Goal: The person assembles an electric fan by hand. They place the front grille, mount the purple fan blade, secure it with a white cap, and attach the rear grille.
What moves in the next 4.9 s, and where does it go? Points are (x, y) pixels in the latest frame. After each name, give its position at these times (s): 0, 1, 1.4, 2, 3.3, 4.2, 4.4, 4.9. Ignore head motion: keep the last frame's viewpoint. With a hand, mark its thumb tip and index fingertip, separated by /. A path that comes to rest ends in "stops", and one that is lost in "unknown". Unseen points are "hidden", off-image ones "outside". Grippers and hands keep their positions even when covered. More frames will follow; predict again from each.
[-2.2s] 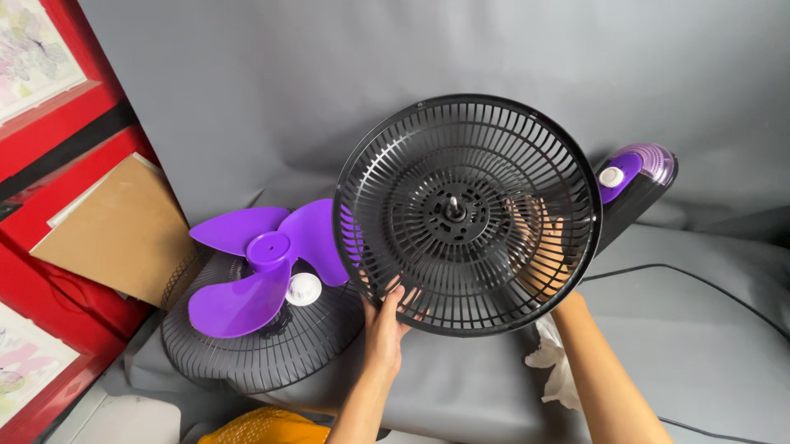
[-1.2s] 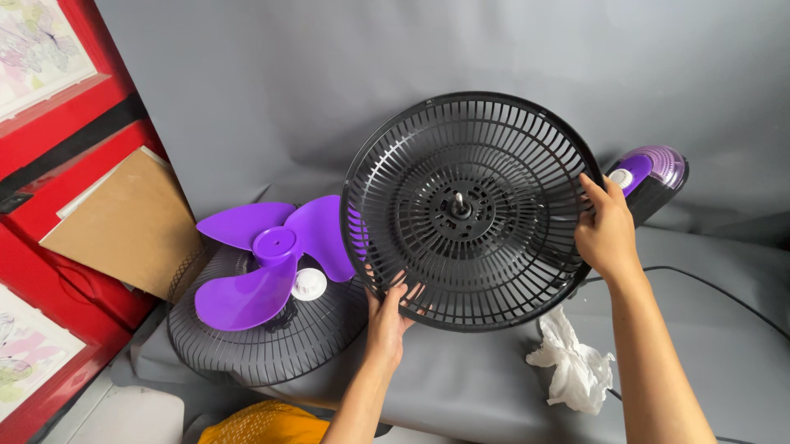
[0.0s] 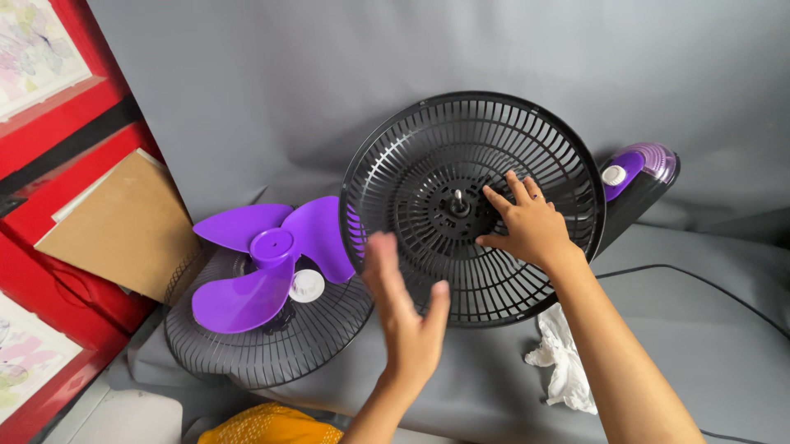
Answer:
black plastic lock nut: (279, 318) (279, 318) hidden hidden hidden hidden (472, 307) (477, 194)
left hand: (440, 283)/(389, 244) (481, 242)/(457, 180) (480, 243)/(457, 183) (480, 244)/(453, 183) (464, 245)/(452, 181) (467, 242)/(454, 177) (468, 242)/(455, 175) (474, 245)/(456, 178)
right hand: (481, 248)/(486, 188) (492, 265)/(497, 198) (484, 235)/(485, 182) (307, 312)/(286, 311) outside outside (451, 323)/(448, 308) (465, 222)/(463, 170)

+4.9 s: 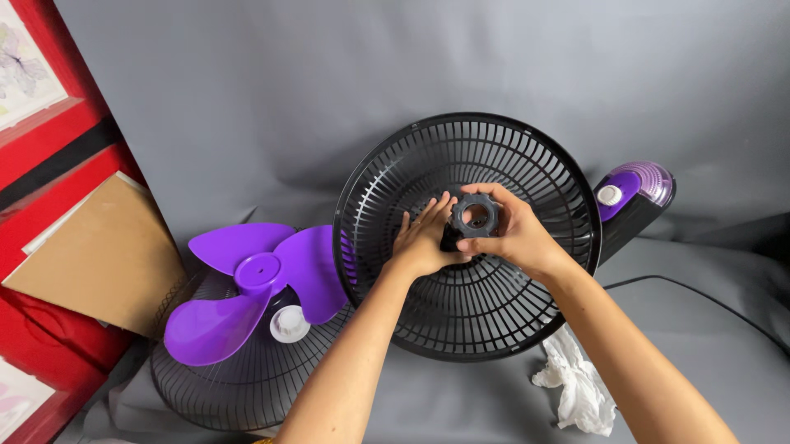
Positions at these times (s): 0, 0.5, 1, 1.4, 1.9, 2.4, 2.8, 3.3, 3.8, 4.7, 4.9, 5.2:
black plastic lock nut: (475, 216) (447, 226) (454, 230) (452, 233) (453, 234) (451, 236) stops
left hand: (472, 265)/(451, 198) (469, 263)/(452, 204) (450, 281)/(431, 196) (449, 281)/(436, 204) stops
right hand: (465, 245)/(461, 193) (440, 256)/(444, 199) (451, 264)/(447, 211) (453, 264)/(447, 214) (457, 264)/(446, 219) (459, 265)/(442, 222) (455, 271)/(438, 224) (461, 263)/(443, 221) (456, 263)/(442, 219) (461, 268)/(456, 221) (462, 266)/(482, 245) (461, 270)/(457, 221)

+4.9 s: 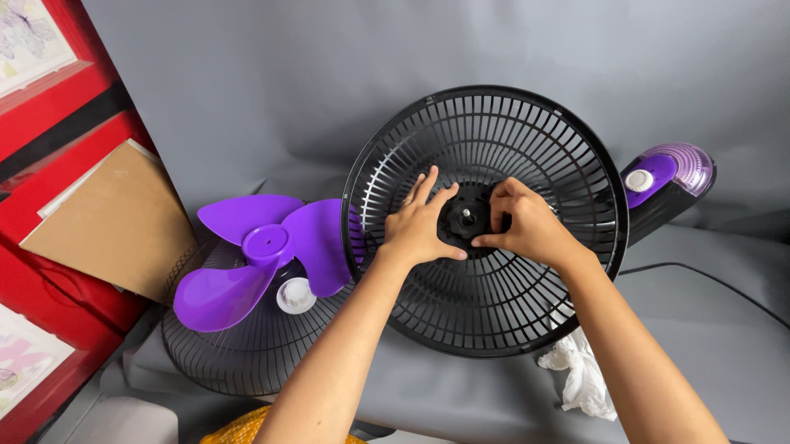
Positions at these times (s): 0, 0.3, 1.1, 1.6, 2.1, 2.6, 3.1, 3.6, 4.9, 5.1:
black plastic rear fan grille: (484, 221) (484, 221) (484, 222) (482, 223) (482, 224) (484, 230) (483, 235) (491, 243) (491, 253) (493, 253)
black plastic lock nut: (465, 217) (465, 218) (465, 218) (465, 219) (463, 220) (465, 227) (464, 235) (470, 241) (480, 253) (480, 255)
right hand: (478, 247)/(500, 225) (477, 250)/(474, 200) (477, 247)/(488, 208) (464, 245)/(475, 197) (463, 248)/(455, 188) (465, 257)/(454, 197) (460, 257)/(462, 211) (469, 267)/(464, 219) (471, 277)/(477, 224) (465, 273)/(480, 228)

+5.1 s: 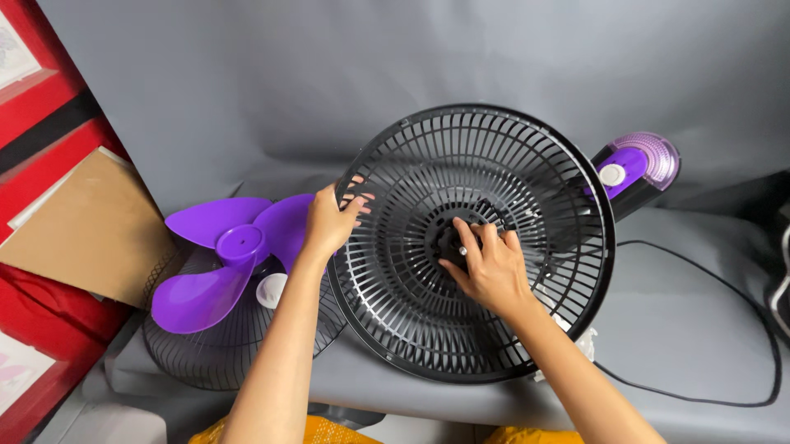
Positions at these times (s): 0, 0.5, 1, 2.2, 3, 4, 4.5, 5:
white round blade cap: (272, 290) (272, 290) (272, 290) (272, 290) (272, 290) (252, 304) (253, 307) (432, 247)
black plastic lock nut: (459, 245) (455, 248) (455, 246) (455, 244) (447, 242) (440, 245) stops
left hand: (360, 199)/(361, 180) (428, 243)/(425, 208) (463, 267)/(454, 224) (452, 270)/(457, 215) (442, 284)/(435, 208) (279, 315)/(232, 280) (289, 323)/(247, 287) (428, 282)/(399, 236)
right hand: (446, 264)/(458, 219) (457, 280)/(475, 215) (465, 287)/(486, 212) (467, 276)/(484, 212) (446, 264)/(446, 218) (283, 313)/(266, 291) (282, 317)/(270, 287) (437, 262)/(443, 231)

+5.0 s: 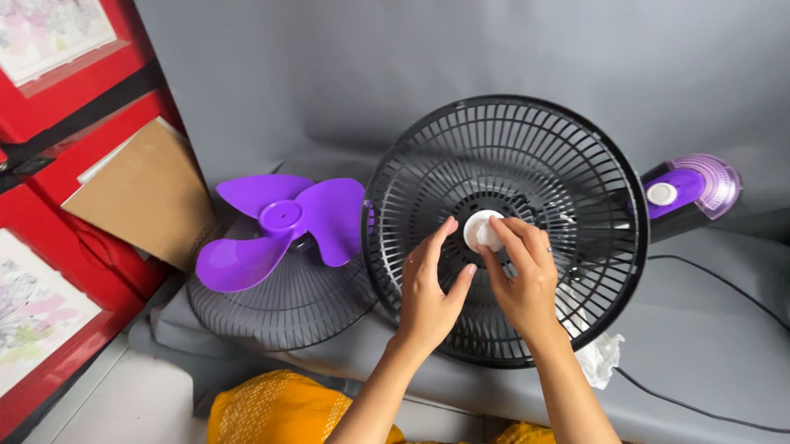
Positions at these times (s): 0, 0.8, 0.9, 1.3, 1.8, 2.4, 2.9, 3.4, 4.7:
purple three-blade fan propeller: (281, 216) (281, 216) (281, 216) (269, 213) (312, 186) (489, 241) stops
white round blade cap: (484, 231) (330, 287) (313, 292) (301, 287) (318, 278) stops
left hand: (472, 266)/(449, 219) (301, 263)/(286, 237) (291, 273)/(265, 239) (254, 280)/(257, 256) (288, 282)/(298, 260) (473, 314)/(477, 284) (473, 266)/(474, 232) (471, 266)/(469, 233) (486, 259)/(479, 230)
right hand: (482, 247)/(493, 218) (341, 301)/(331, 280) (321, 301)/(313, 284) (312, 290)/(305, 263) (425, 232)/(459, 202) (583, 281)/(602, 271) (583, 279)/(601, 269) (574, 277)/(594, 265) (567, 284)/(560, 299)

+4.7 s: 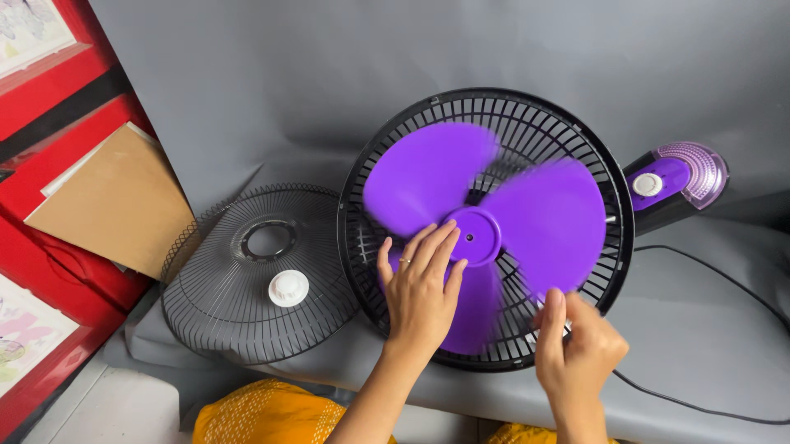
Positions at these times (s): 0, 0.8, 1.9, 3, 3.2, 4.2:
left hand: (463, 262)/(456, 233) (452, 264)/(455, 236) (448, 271)/(453, 240) stops
right hand: (546, 287)/(540, 303) (488, 287)/(506, 314) (492, 268)/(510, 247) (491, 251)/(501, 219) (474, 318)/(460, 314) (479, 289)/(506, 328)

